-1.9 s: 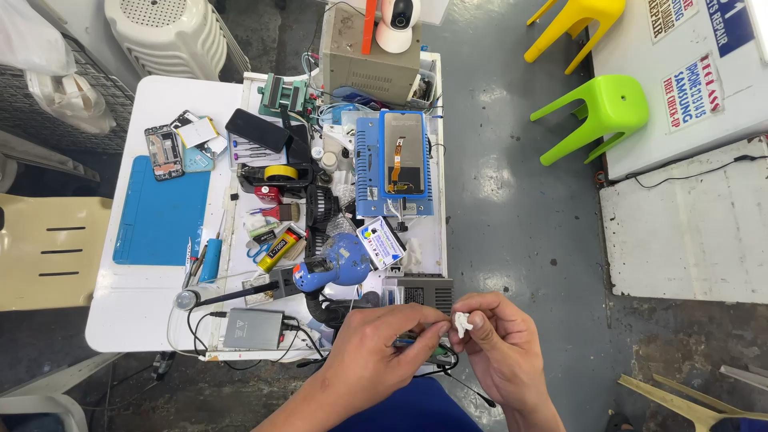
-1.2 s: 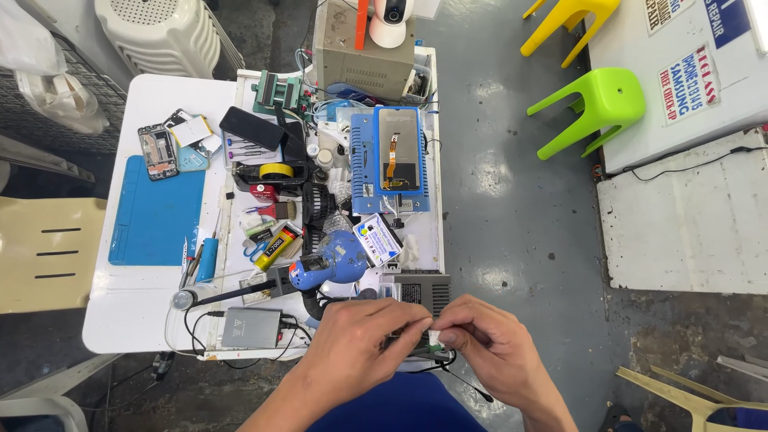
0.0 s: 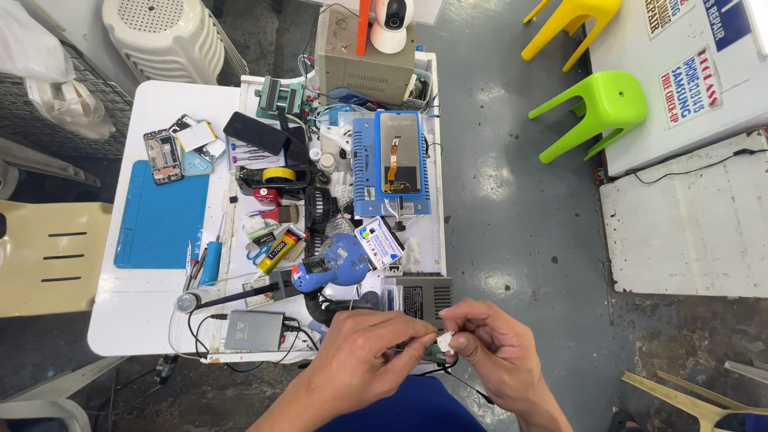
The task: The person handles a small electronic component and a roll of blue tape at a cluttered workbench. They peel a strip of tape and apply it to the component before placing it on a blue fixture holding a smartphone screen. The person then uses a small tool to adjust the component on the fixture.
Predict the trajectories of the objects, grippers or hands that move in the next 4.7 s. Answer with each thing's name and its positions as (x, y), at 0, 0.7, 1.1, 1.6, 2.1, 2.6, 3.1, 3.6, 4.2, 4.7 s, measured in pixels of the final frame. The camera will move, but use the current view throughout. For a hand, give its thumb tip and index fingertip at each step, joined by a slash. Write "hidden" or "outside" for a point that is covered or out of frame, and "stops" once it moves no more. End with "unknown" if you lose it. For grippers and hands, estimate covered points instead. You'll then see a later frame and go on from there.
small wire spool with blue and white label: hidden hidden hidden hidden hidden hidden hidden hidden (381, 347) (356, 344)
small white wad of tape or paper: (445, 342) (437, 327) (435, 319) (439, 317) (436, 334) (435, 335) (437, 357) (441, 349) hidden hidden
left hand: (431, 336)/(433, 339) (426, 332)/(429, 331) (425, 332)/(418, 336) (428, 340)/(418, 346) (422, 334)/(415, 335) (421, 329)/(423, 330) (425, 332)/(430, 335) (423, 328)/(427, 331) (429, 341)/(431, 351) (401, 349)/(408, 344)
right hand: (455, 337)/(442, 317) (440, 333)/(428, 321) (437, 328)/(426, 307) (442, 318)/(434, 319) (430, 342)/(429, 315) (436, 340)/(431, 331) (434, 365)/(424, 355) (448, 345)/(436, 350) (454, 341)/(442, 364) (478, 332)/(475, 354)

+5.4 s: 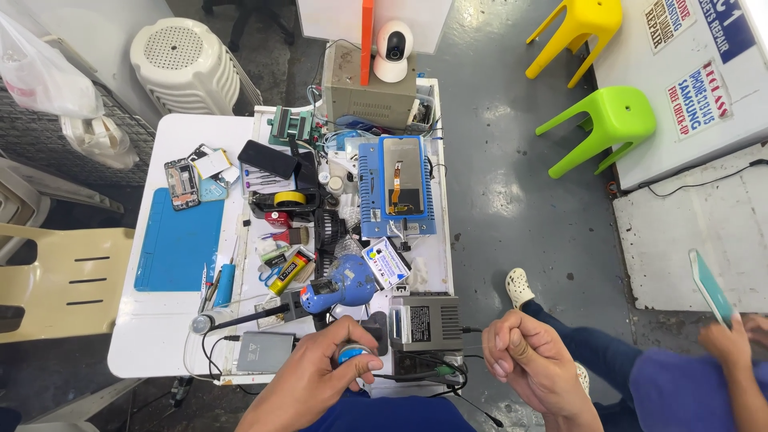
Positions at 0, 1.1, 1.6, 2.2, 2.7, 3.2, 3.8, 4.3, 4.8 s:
small wire spool with blue and white label: (352, 354) (338, 345) (344, 349) (351, 353) (355, 355) (357, 340) (368, 346) (376, 348) (383, 351)
left hand: (377, 358)/(381, 350) (370, 344)/(368, 346) unknown
right hand: (507, 332)/(501, 349) (486, 380)/(483, 394) (491, 317)/(489, 332) (501, 319)/(480, 313) (493, 313)/(475, 315) (497, 321)/(481, 331) (530, 333)/(510, 338) (549, 360)/(524, 360) (550, 365)/(525, 369)

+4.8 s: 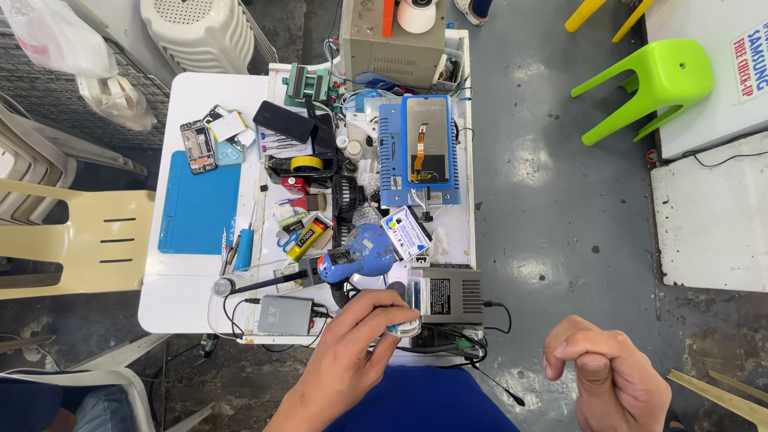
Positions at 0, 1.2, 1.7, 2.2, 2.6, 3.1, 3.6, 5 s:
small wire spool with blue and white label: (403, 328) (407, 331) (417, 336) (413, 338) (411, 333) (411, 328) (438, 333) (416, 307)
left hand: (386, 331)/(414, 315) (401, 334)/(424, 317) (409, 336)/(432, 322) (400, 334)/(430, 322) (395, 331)/(424, 317) (401, 335)/(423, 315) (422, 347)/(412, 335) (411, 334)/(409, 336)
right hand: (588, 355)/(558, 356) (624, 380)/(583, 385) (561, 359)/(534, 384) (493, 341)/(475, 376) (491, 341)/(481, 383) (500, 334)/(479, 368) (462, 350)/(448, 338) (441, 329)/(432, 317)

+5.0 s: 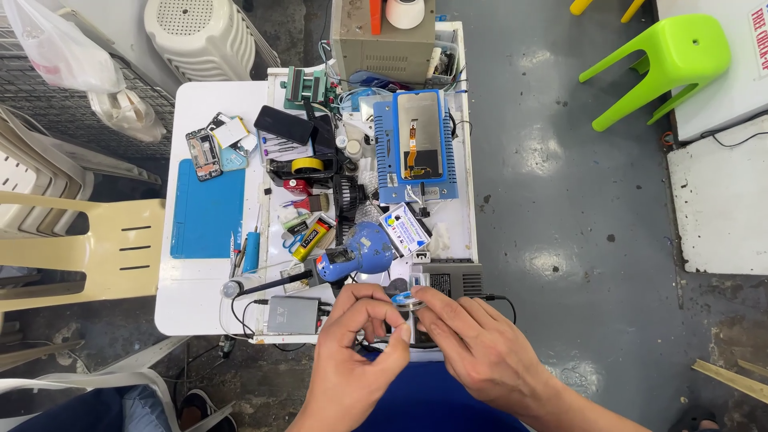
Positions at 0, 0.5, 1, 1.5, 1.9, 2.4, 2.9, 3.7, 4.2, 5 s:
small wire spool with blue and white label: (408, 301) (423, 307) (425, 313) (412, 322) (393, 330) (399, 322) (404, 327) (401, 334) (386, 327) (390, 320)
left hand: (404, 328)/(402, 330) (373, 316)/(372, 320) (400, 332)/(383, 277) (406, 330)/(408, 317) (394, 328)/(396, 306) (394, 324)/(399, 300) (391, 332)/(393, 320) (387, 336)/(390, 326) (372, 328)/(368, 317) (379, 321)/(389, 305)
right hand: (433, 323)/(424, 311) (448, 319)/(433, 317) (452, 326)/(434, 321) (519, 324)/(490, 333) (551, 330)/(517, 333) (601, 324)/(565, 325) (597, 334)/(560, 337) (482, 332)/(449, 334) (487, 317)/(458, 323) (590, 317)/(555, 319)

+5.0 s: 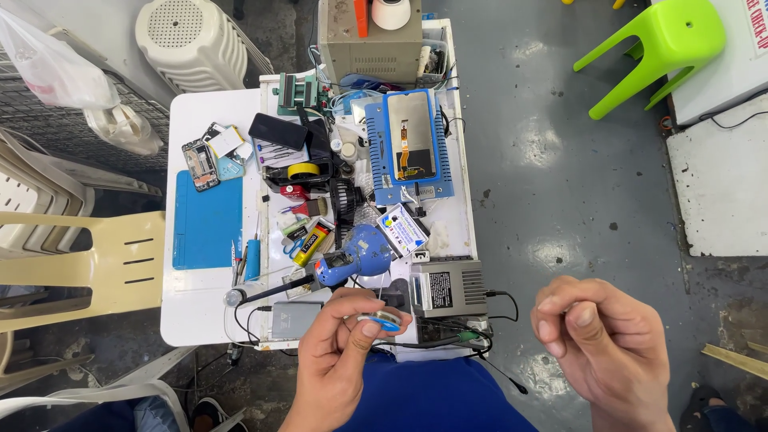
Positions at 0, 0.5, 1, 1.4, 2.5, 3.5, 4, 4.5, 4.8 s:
small white wad of tape or paper: hidden hidden hidden hidden (487, 353) (510, 317) (520, 302) (522, 279) (506, 282)
left hand: (371, 323)/(380, 307) (363, 333)/(358, 328) (372, 326)/(379, 305) (380, 325)/(386, 300) (360, 324)/(366, 307) (380, 316)/(390, 291) (380, 313)/(390, 290) (381, 321)/(387, 290) (375, 322)/(382, 310)
right hand: (579, 309)/(544, 313) (560, 332)/(526, 341) (466, 375)/(442, 368) (429, 355)/(416, 347) (482, 354)/(453, 344) (433, 371)/(418, 362) (528, 305)/(500, 290) (534, 280)/(510, 255) (520, 282)/(495, 262)

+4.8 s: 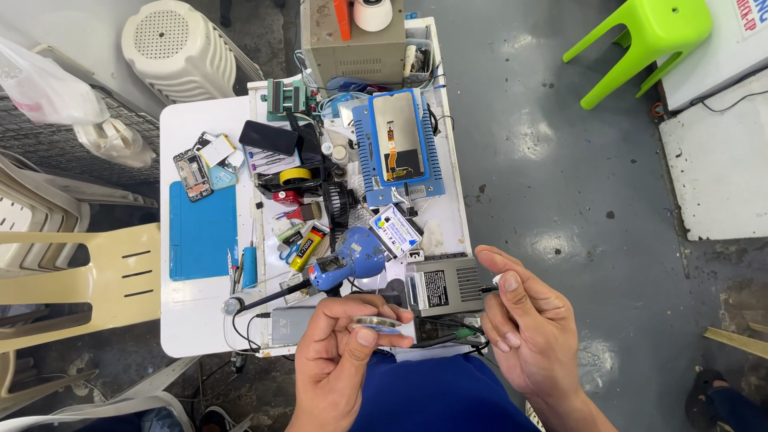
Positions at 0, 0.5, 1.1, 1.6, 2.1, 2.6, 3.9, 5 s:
small wire spool with blue and white label: (378, 324) (362, 310) (363, 315) (377, 319) (395, 313) (415, 204) (418, 225) (375, 220)
small white wad of tape or paper: (498, 280) hidden hidden (554, 278) (462, 308) (439, 181) hidden (487, 230)
left hand: (367, 326)/(374, 314) (349, 313)/(360, 294) (349, 315)/(361, 296) (362, 316)/(374, 298) (384, 310)/(393, 281) (414, 213)/(398, 185) (410, 209)/(422, 199) (366, 221)/(370, 211)
right hand: (512, 279)/(486, 260) (531, 412)/(495, 418) (584, 398)/(541, 413) (571, 279)/(543, 260) (454, 307)/(432, 294) (425, 188)/(410, 174) (423, 198)/(405, 194) (464, 240)/(451, 225)

